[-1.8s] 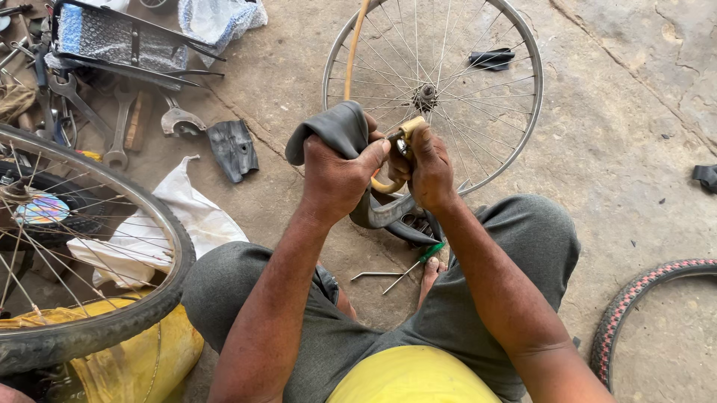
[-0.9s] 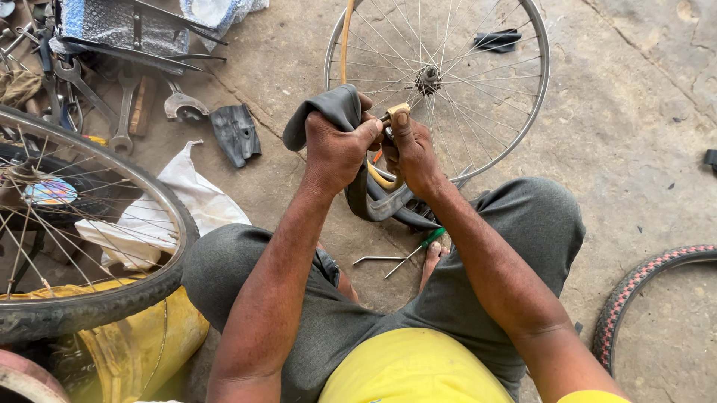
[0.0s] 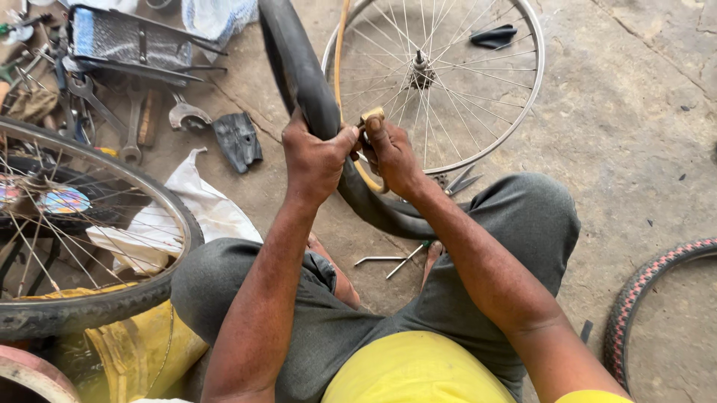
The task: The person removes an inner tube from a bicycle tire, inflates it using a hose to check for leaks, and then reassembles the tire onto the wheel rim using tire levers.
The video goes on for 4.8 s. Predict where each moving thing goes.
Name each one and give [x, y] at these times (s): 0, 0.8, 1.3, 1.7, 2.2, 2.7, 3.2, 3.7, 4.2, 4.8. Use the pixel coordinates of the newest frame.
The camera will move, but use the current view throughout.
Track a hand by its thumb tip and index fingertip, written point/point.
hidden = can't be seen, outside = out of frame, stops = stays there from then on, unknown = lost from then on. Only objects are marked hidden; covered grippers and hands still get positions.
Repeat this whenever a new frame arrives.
black rubber inner tube: [322, 112] [316, 119] [315, 121] [311, 122] [327, 168] [282, 150] [249, 183] [237, 121] [227, 162] [218, 93]
yellow air hose with brass nozzle: [337, 73] [329, 68] [335, 93] [333, 94] [337, 116] [357, 77] stops
left hand: [352, 126]/[340, 117] [345, 134]/[335, 124] [342, 135]/[332, 124] [338, 137]/[326, 124] [326, 135]/[324, 139] [171, 69]/[189, 65] [204, 114]/[210, 103] [257, 128]/[247, 109] [218, 102]/[196, 89] [245, 106]/[243, 97]
right hand: [376, 121]/[366, 152] [356, 133]/[349, 160] [355, 133]/[346, 156] [351, 132]/[346, 153] [399, 104]/[382, 121] [371, 240]/[359, 172] [325, 276]/[316, 237] [311, 247]/[314, 215] [318, 256]/[318, 227] [307, 242]/[319, 210]

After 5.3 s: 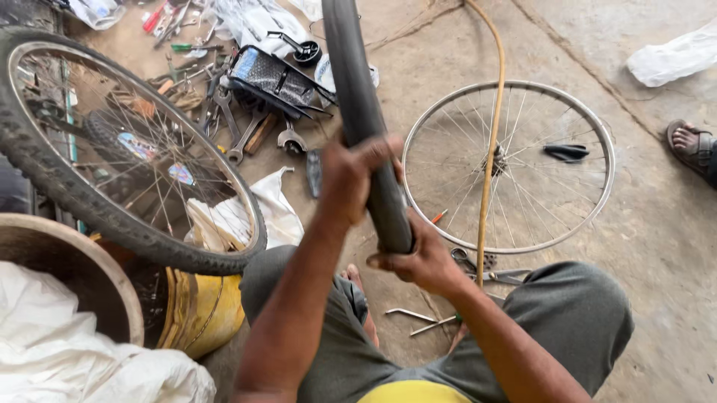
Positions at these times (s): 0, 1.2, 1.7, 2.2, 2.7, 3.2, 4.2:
black rubber inner tube: [365, 118] [344, 133] [324, 129] [345, 139] [347, 153] [348, 153] [357, 153]
left hand: [396, 142]/[381, 128] [307, 114]/[354, 124] [349, 124]/[335, 129] [323, 123]/[357, 125] [346, 125]/[356, 123] [330, 124]/[356, 130] [333, 128]/[363, 127]
right hand: [377, 264]/[389, 234] [366, 273]/[378, 255] [376, 260]/[386, 237] [358, 298]/[353, 264] [360, 273]/[365, 251] [355, 262]/[360, 235] [364, 262]/[375, 244]

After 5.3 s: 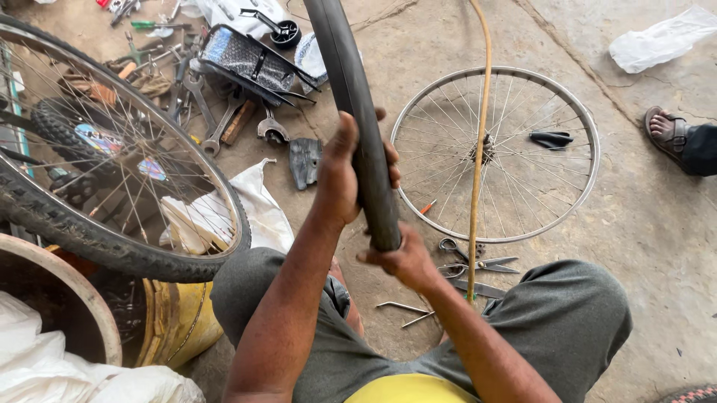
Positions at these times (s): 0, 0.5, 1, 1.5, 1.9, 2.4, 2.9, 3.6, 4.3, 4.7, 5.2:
black rubber inner tube: [361, 118] [365, 110] [359, 114] [336, 125] [351, 126] [343, 118] [350, 119] [350, 122] [354, 171] [377, 218] [372, 232]
left hand: [341, 122]/[383, 116] [368, 127]/[383, 129] [387, 134]/[379, 131] [363, 127]/[353, 111] [382, 133]/[369, 108] [368, 122]/[357, 99] [377, 119]/[368, 96] [389, 144]/[378, 115] [271, 123]/[278, 125] [351, 173]/[332, 172] [363, 191]/[347, 190]
right hand: [358, 258]/[369, 235] [355, 252]/[370, 237] [350, 253]/[367, 236] [344, 245]/[364, 230] [355, 235]/[370, 212] [355, 245]/[374, 229] [363, 266]/[370, 238] [359, 258]/[364, 230] [441, 147]/[444, 144] [413, 223]/[410, 218] [389, 246]/[390, 238]

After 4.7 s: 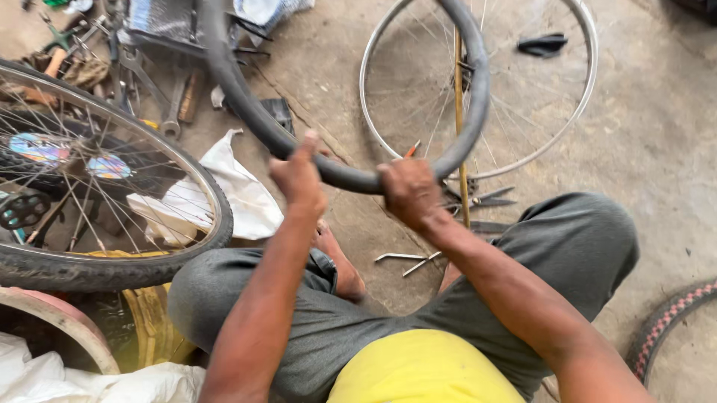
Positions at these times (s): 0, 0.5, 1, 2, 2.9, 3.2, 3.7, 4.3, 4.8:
black rubber inner tube: [350, 178] [351, 191] [365, 171] [390, 151] [407, 157] [417, 151] [419, 164] [422, 156] [425, 163]
left hand: [310, 134]/[291, 136] [333, 149]/[316, 151] [349, 137]/[339, 120] [350, 119]/[353, 103] [401, 152]/[399, 130] [412, 154]/[410, 131] [407, 151]/[400, 139] [420, 163]/[408, 132] [417, 156]/[405, 134]
right hand: [389, 175]/[385, 172] [372, 202]/[371, 194] [374, 205]/[368, 189] [398, 167]/[412, 149] [413, 164]/[418, 154] [422, 159]/[431, 147] [412, 174]/[419, 157] [412, 173]/[422, 159] [414, 173]/[425, 161]

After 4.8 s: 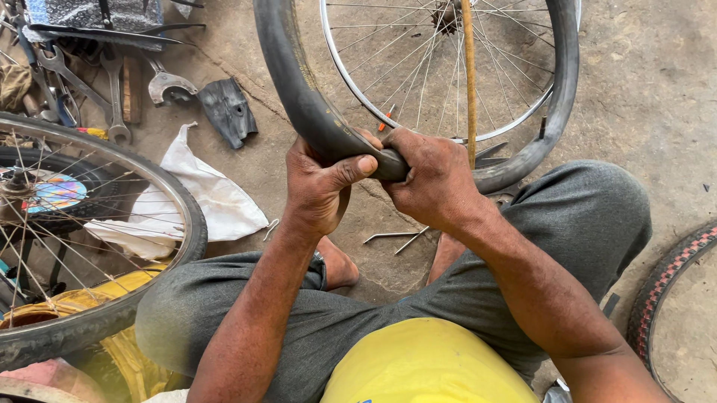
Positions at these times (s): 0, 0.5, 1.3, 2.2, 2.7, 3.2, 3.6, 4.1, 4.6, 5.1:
black rubber inner tube: [383, 162] [382, 165] [379, 169] [345, 175] [326, 152] [323, 156] [348, 161] [348, 167] [348, 159] [341, 153]
left hand: [369, 163]/[353, 133] [365, 163]/[350, 135] [364, 163]/[351, 136] [330, 124]/[301, 121] [276, 115]/[246, 81] [271, 116]/[258, 84] [333, 136]/[319, 125] [325, 152]/[322, 136] [355, 181]/[339, 129] [363, 184]/[351, 152]
right hand: [375, 171]/[386, 155] [372, 175]/[383, 157] [370, 180]/[385, 164] [381, 182]/[382, 177] [353, 203]/[362, 154] [358, 184]/[357, 157] [357, 178]/[359, 160] [355, 198]/[361, 153] [365, 183]/[366, 149] [360, 195]/[360, 158]

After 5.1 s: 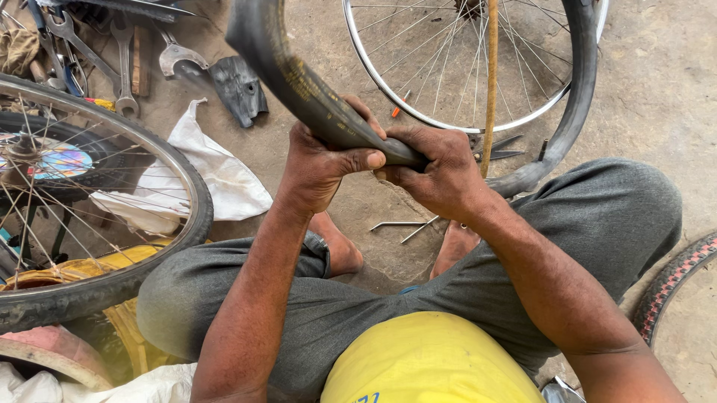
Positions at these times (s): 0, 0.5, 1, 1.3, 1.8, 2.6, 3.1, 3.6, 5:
black rubber inner tube: [361, 130] [361, 125] [362, 121] [372, 113] [371, 111] [371, 112] [370, 113] [370, 111] [396, 3]
left hand: [383, 161]/[372, 128] [380, 151]/[368, 109] [386, 149]/[378, 104] [398, 142]/[390, 107] [396, 138]/[385, 116] [393, 141]/[385, 102] [394, 141]/[382, 112] [391, 135]/[382, 108] [411, 133]/[395, 100]
right hand: [377, 175]/[379, 137] [380, 167]/[382, 130] [390, 162]/[395, 126] [393, 160]/[396, 113] [389, 160]/[390, 118] [389, 168]/[390, 127] [386, 172]/[386, 132] [382, 175]/[384, 139] [373, 206]/[369, 178]

